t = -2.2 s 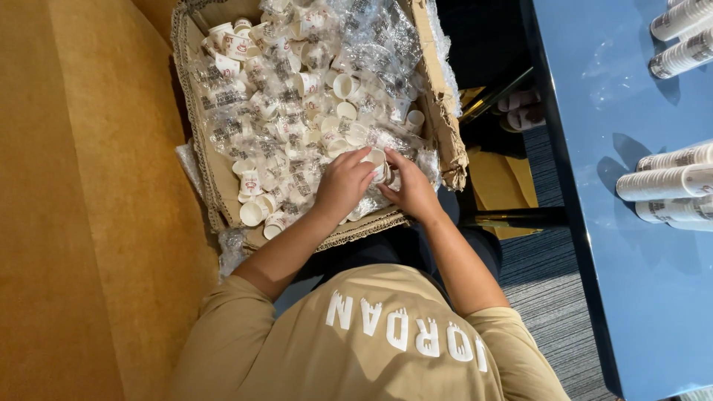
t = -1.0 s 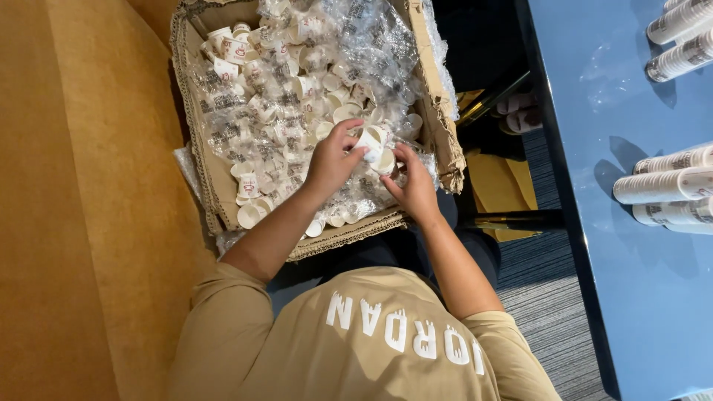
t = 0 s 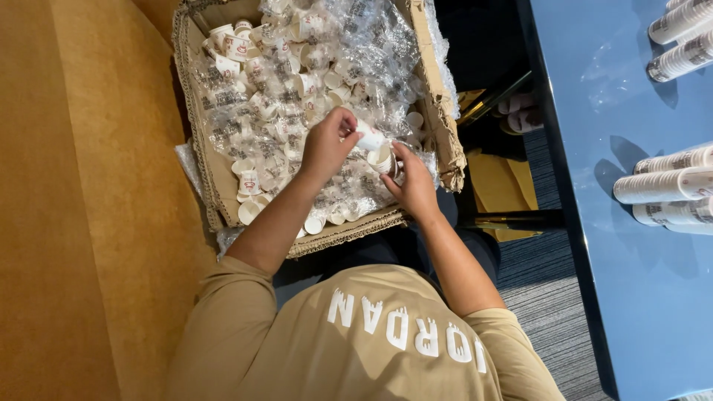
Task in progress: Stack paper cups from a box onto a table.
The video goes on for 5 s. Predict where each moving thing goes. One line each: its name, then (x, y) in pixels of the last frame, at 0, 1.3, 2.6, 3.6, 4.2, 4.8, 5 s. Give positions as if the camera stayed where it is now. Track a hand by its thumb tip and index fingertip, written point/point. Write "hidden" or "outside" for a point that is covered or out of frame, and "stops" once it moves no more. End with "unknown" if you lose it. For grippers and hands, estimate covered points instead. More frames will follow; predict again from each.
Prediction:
stack of white paper cups: (382, 158) (379, 173) (385, 176) (382, 163) stops
white paper cup: (235, 48) (252, 41) (371, 168) hidden hidden hidden hidden
left hand: (361, 134)/(354, 127) (255, 43)/(239, 36) (374, 176)/(367, 148) (350, 202)/(360, 184) (356, 199)/(356, 171) (341, 177)/(338, 168) (336, 169)/(331, 164)
right hand: (381, 178)/(392, 145) (378, 190)/(384, 157) (381, 191)/(389, 159) (382, 185)/(384, 151) (381, 186)/(383, 150) (382, 185)/(390, 147) (382, 185)/(389, 147)

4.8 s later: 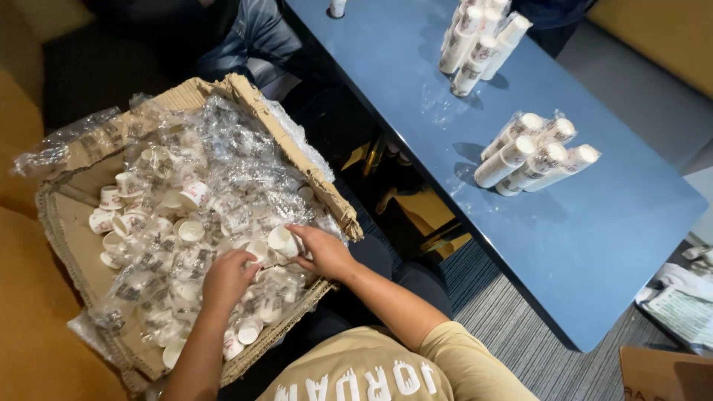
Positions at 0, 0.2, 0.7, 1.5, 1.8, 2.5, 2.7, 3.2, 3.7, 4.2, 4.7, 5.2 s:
white paper cup: (256, 252) (254, 249) (276, 250) hidden hidden hidden hidden hidden hidden hidden hidden hidden
white paper cup: hidden hidden hidden hidden hidden (197, 202) (197, 202) (197, 202) (197, 202) (195, 206) (222, 211) (274, 248)
left hand: (259, 269)/(254, 262) (248, 265)/(242, 262) (273, 253)/(269, 239) (216, 288)/(210, 266) (261, 285)/(254, 277) (275, 280)/(274, 261) (281, 274)/(272, 248) (257, 261)/(249, 270) (271, 260)/(270, 256) (195, 206)/(188, 201) (223, 212)/(220, 214) (286, 250)/(270, 236)
right hand: (295, 261)/(286, 226) (295, 261)/(286, 226) (296, 265)/(278, 235) (296, 263)/(281, 232) (295, 268)/(280, 236) (298, 267)/(283, 234) (297, 268)/(283, 235) (292, 267)/(281, 235) (297, 271)/(283, 239) (297, 273)/(280, 244) (297, 271)/(290, 233) (299, 270)/(284, 236)

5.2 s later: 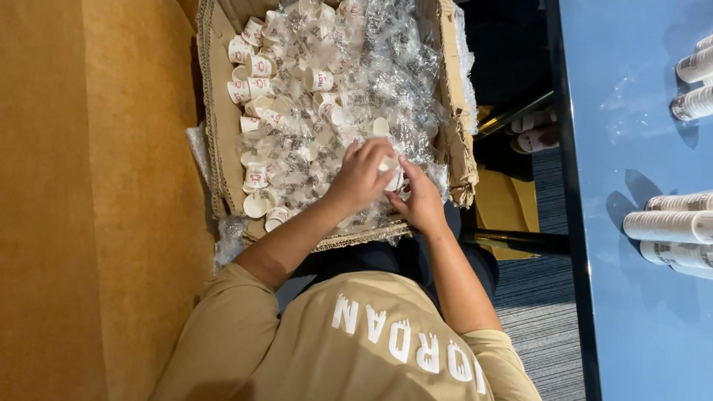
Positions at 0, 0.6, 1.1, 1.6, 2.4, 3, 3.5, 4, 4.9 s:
white paper cup: (320, 80) (322, 72) (328, 76) (363, 116) hidden hidden hidden hidden hidden
white paper cup: hidden hidden hidden hidden (328, 91) (339, 108) (389, 153) hidden hidden
white paper cup: hidden hidden hidden hidden hidden hidden (344, 139) (347, 154) (387, 168)
left hand: (394, 171)/(388, 149) (330, 87)/(321, 80) (330, 86)/(328, 69) (359, 115)/(359, 115) (328, 95)/(325, 82) (339, 97)/(325, 76) (397, 163)/(390, 160) (350, 138)/(340, 139) (396, 170)/(389, 172)

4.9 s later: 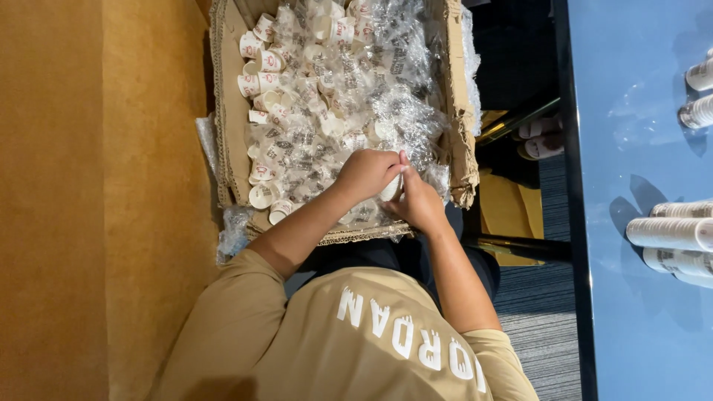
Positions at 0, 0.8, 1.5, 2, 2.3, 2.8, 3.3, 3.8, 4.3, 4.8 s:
stack of white paper cups: (392, 184) (390, 169) (392, 171) (391, 174) (398, 170) (423, 165) (451, 162) (466, 181) (480, 182) (471, 183)
white paper cup: (270, 82) (272, 82) (330, 105) (387, 149) hidden hidden hidden hidden hidden hidden
clear plastic sleeve: hidden hidden hidden hidden hidden (415, 99) (382, 119) (403, 163) stops
left hand: (402, 168)/(395, 170) (268, 74)/(250, 70) (328, 107)/(308, 75) (396, 158)/(404, 115) (419, 178)/(419, 123) (404, 95)/(419, 83) (385, 123)/(375, 96) (403, 136)/(413, 152) (400, 183)/(400, 144) (399, 170)/(404, 152)
right hand: (386, 204)/(402, 154) (385, 199)/(410, 149) (389, 198)/(406, 151) (390, 197)/(401, 152) (389, 198)/(405, 154) (400, 187)/(454, 161) (422, 180)/(510, 160) (425, 185)/(529, 207) (436, 184)/(545, 209) (430, 188)/(534, 207)

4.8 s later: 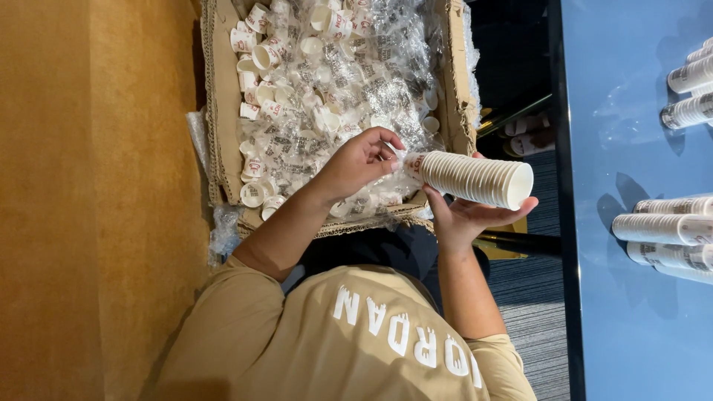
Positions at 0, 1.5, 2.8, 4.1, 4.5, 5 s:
stack of white paper cups: (468, 178) (442, 177) (424, 168) (410, 175) (398, 165) (410, 171)
clear plastic sleeve: (400, 163) (405, 181) (411, 174) (415, 176) (398, 165) (410, 171)
left hand: (395, 165)/(400, 148) (407, 172)/(430, 154) (421, 206)/(428, 127) (403, 192)/(417, 163) (400, 186)/(398, 140) (393, 183)/(387, 156)
right hand: (426, 184)/(530, 201) (413, 201)/(484, 190) (433, 202)/(452, 169) (438, 183)/(439, 174) (413, 183)/(425, 173) (427, 167)/(432, 163)

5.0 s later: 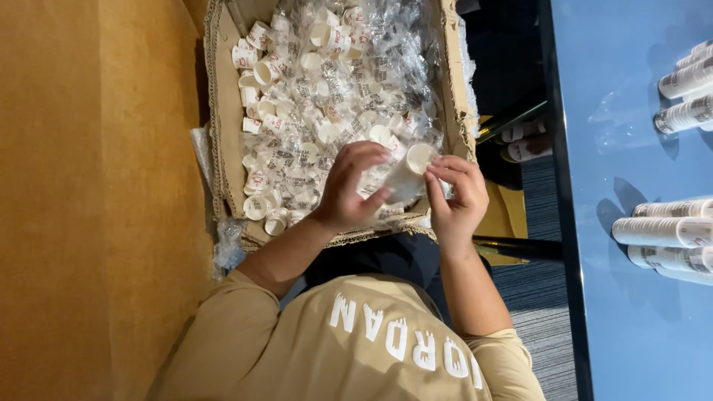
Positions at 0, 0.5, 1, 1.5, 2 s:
stack of white paper cups: (409, 174) (409, 209) (398, 215) (403, 213) (412, 198)
clear plastic sleeve: (409, 174) (410, 197) (402, 204) (406, 201) (415, 193)
left hand: (392, 186)/(385, 159) (403, 179)/(395, 180) (411, 158)/(408, 147) (408, 159)/(409, 141) (423, 236)/(412, 226)
right hand: (425, 169)/(430, 165) (433, 180)/(442, 158) (432, 168)/(444, 151) (437, 149)/(432, 141) (450, 153)/(441, 151)

